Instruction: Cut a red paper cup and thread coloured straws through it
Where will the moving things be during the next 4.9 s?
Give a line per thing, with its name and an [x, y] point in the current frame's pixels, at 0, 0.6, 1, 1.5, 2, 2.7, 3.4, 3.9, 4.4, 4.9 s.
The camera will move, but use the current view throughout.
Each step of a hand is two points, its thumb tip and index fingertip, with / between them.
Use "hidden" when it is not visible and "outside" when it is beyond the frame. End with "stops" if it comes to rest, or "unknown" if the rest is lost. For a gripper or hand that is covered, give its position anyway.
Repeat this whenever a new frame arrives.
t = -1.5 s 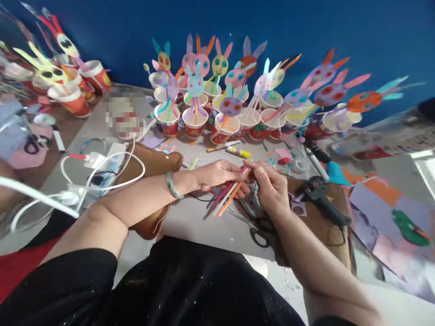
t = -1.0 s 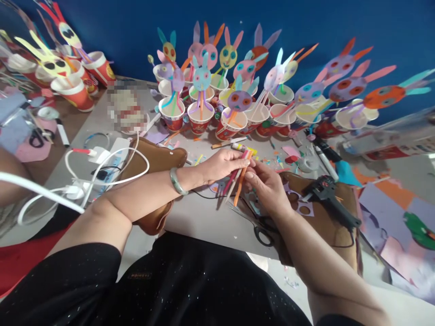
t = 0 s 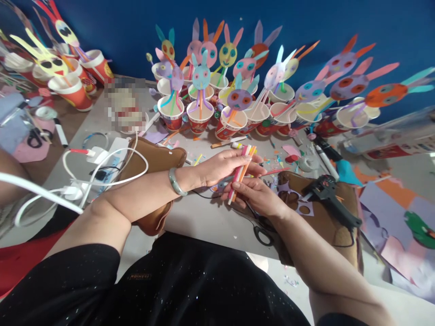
bunch of coloured straws: [241, 173] [238, 177] [235, 175] [237, 182] [237, 185] [230, 170] [229, 169] [233, 170] [229, 174] [227, 166]
left hand: [252, 156]/[260, 161] [259, 156]/[254, 171] [252, 149]/[247, 164] [263, 162]/[255, 176] [263, 165]/[254, 180] [244, 145]/[243, 157] [243, 140]/[242, 152] [249, 144]/[246, 158] [244, 144]/[243, 159] [239, 134]/[236, 147]
right hand: [232, 183]/[224, 192] [231, 187]/[223, 196] [229, 190]/[226, 200] [254, 181]/[253, 156] [260, 181]/[250, 159] [275, 170]/[273, 175] [248, 175]/[244, 187] [227, 184]/[230, 194] [225, 186]/[224, 199] unknown

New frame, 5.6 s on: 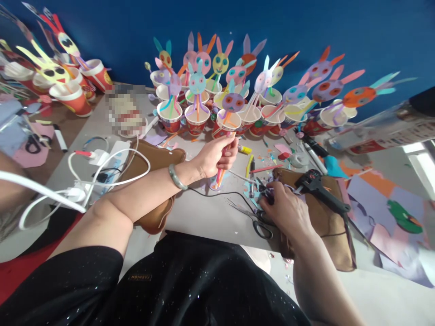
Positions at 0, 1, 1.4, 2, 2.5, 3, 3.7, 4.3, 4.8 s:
small purple-handled snips: [266, 193] [280, 190] [283, 188] [291, 188] [282, 184] [292, 184] [250, 175] [246, 175] [241, 174]
lilac paper scrap with round holes: [291, 191] [284, 198] [286, 200] [283, 196] [270, 205] [257, 214] hidden hidden hidden
right hand: [263, 195]/[267, 187] [281, 191]/[281, 174] [297, 193]/[289, 171] [290, 192]/[287, 174] [282, 182]/[280, 175] [292, 180]/[283, 183] [226, 175]/[230, 181] [221, 177]/[228, 184] [221, 177]/[225, 187]

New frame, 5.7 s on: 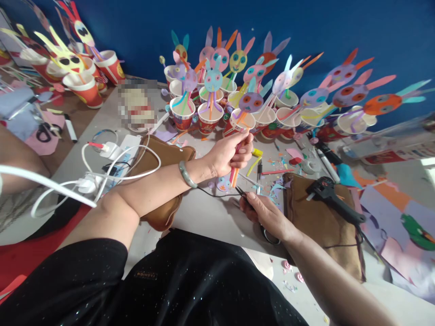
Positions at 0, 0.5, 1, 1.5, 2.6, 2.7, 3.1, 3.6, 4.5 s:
small purple-handled snips: [245, 197] [244, 197] [243, 197] [244, 202] [243, 189] [243, 189] [243, 189] [244, 189] [256, 191]
left hand: [250, 128]/[248, 141] [250, 128]/[247, 140] [249, 124]/[245, 139] [239, 122]/[241, 136] [240, 123]/[241, 138] [240, 123]/[241, 138] [239, 124]/[241, 137] [239, 122]/[240, 137] [241, 120]/[241, 135]
right hand: [248, 189]/[242, 211] [245, 187]/[238, 208] [245, 187]/[238, 208] [247, 193]/[235, 208] [249, 177]/[234, 192] [249, 178]/[234, 193] [249, 177]/[234, 193] [250, 177]/[236, 194] [263, 183]/[246, 197]

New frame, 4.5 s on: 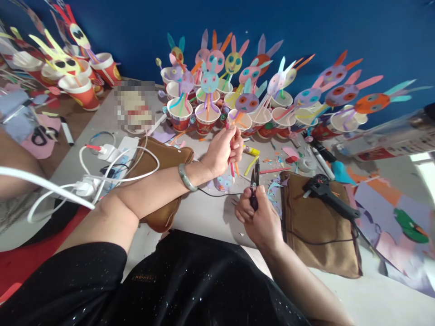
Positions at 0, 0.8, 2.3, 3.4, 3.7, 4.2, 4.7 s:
bunch of coloured straws: [233, 155] [232, 167] [246, 177] [249, 182] [249, 181] [248, 178] [246, 186]
small purple-handled snips: [254, 189] [271, 184] hidden hidden hidden hidden hidden
left hand: [238, 120]/[238, 135] [246, 143]/[246, 150] [274, 163]/[261, 176] [269, 170]/[262, 180] [270, 168]/[262, 178] [274, 165]/[263, 178] [269, 176]/[266, 186]
right hand: [260, 181]/[245, 196] [268, 186]/[277, 190] [265, 157]/[263, 160] [261, 162]/[257, 154] [261, 161]/[255, 155] [259, 161]/[256, 150] [259, 159]/[255, 165]

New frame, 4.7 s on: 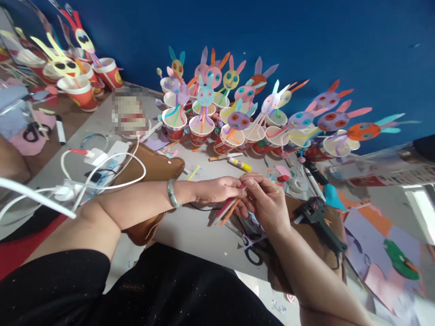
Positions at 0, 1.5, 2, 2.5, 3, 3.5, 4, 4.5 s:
bunch of coloured straws: [231, 204] [227, 184] [225, 182] [223, 180] [223, 174] [224, 168] [228, 171] [229, 169]
black hot glue gun: [321, 223] hidden [328, 199] [329, 201] [332, 203] stops
roll of clear tape: [298, 185] [298, 185] [298, 185] [292, 186] [260, 170] [255, 173] stops
left hand: [254, 196]/[251, 205] [242, 176]/[244, 184] [242, 173]/[242, 182] [241, 168]/[241, 178] [239, 162]/[240, 170] [243, 158]/[235, 168] [247, 173]/[236, 179] [245, 173]/[236, 177]

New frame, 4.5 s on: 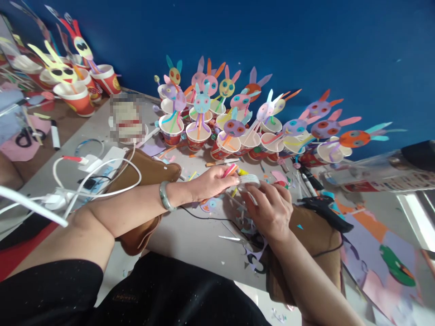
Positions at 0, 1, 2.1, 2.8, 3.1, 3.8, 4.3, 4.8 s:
bunch of coloured straws: [226, 176] [226, 178] [219, 176] [230, 180] stops
roll of clear tape: [249, 182] [252, 184] [258, 189] [254, 200] [250, 200] [245, 192] [242, 196] [241, 195]
left hand: [241, 179]/[232, 183] [242, 182]/[234, 187] [237, 169]/[230, 173] [253, 196]/[255, 186] [254, 200]/[257, 188] [249, 198]/[255, 185] [245, 205]/[248, 193] [243, 200]/[246, 196]
right hand: [245, 190]/[245, 186] [245, 190]/[249, 189] [267, 190]/[259, 197] [258, 185]/[248, 206] [253, 181]/[241, 203] [257, 184]/[248, 191] [246, 192]/[247, 196] [248, 193]/[248, 196]

